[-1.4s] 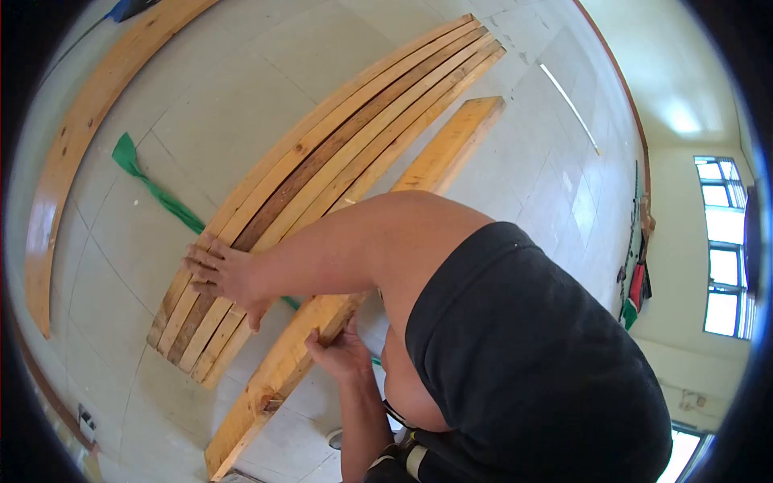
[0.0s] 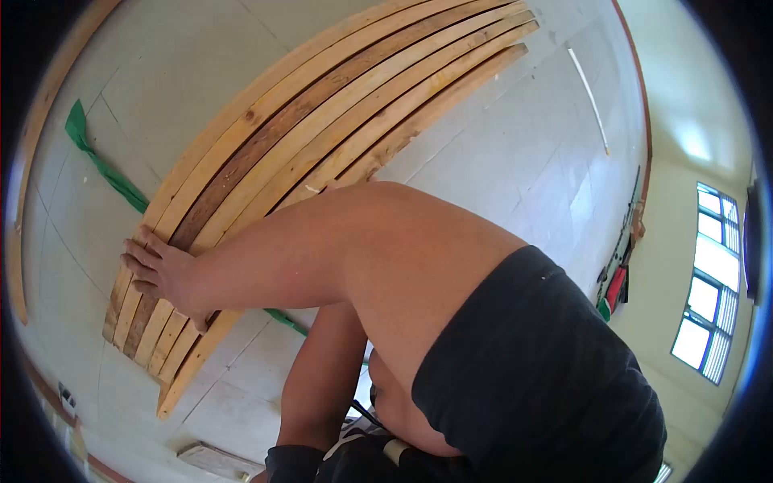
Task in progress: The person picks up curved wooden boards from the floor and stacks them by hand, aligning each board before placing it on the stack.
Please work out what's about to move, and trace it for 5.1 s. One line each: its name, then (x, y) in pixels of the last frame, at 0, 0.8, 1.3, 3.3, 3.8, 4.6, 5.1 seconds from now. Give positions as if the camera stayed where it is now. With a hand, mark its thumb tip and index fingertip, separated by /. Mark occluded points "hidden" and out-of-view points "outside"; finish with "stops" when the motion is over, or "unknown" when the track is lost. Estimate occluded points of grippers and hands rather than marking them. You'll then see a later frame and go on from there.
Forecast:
light wooden board: (360, 170) (285, 234) (288, 262) (280, 239) (395, 129) stops
left hand: (405, 225)/(406, 212) (160, 364)/(166, 359) (177, 380)/(183, 370) (218, 329)/(210, 320) (170, 181)/(156, 167) (331, 142)/(282, 61) (328, 138)/(281, 60)

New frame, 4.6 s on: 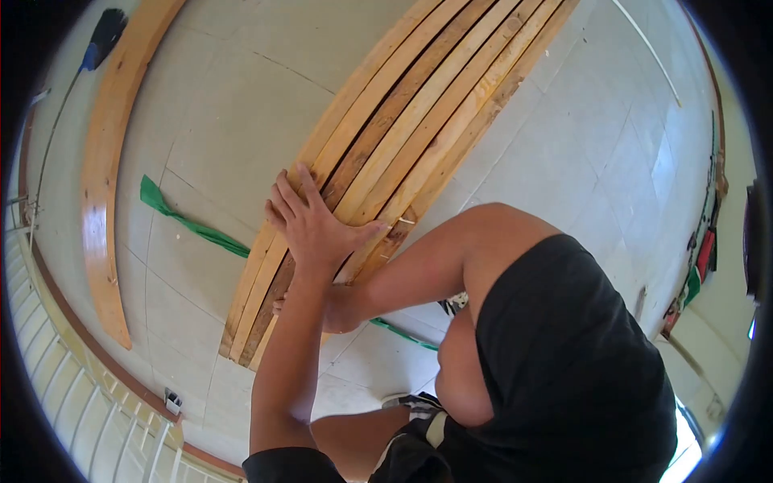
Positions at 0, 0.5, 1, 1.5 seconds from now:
light wooden board: (442, 173) (442, 173) (474, 138) (466, 138)
left hand: (380, 224)/(300, 165) (376, 219)/(300, 159) (377, 211)/(301, 159) (370, 207)/(299, 164)
right hand: (309, 324)/(280, 316) (541, 98)/(525, 107) (538, 50)/(510, 40) (496, 41)/(538, 41)

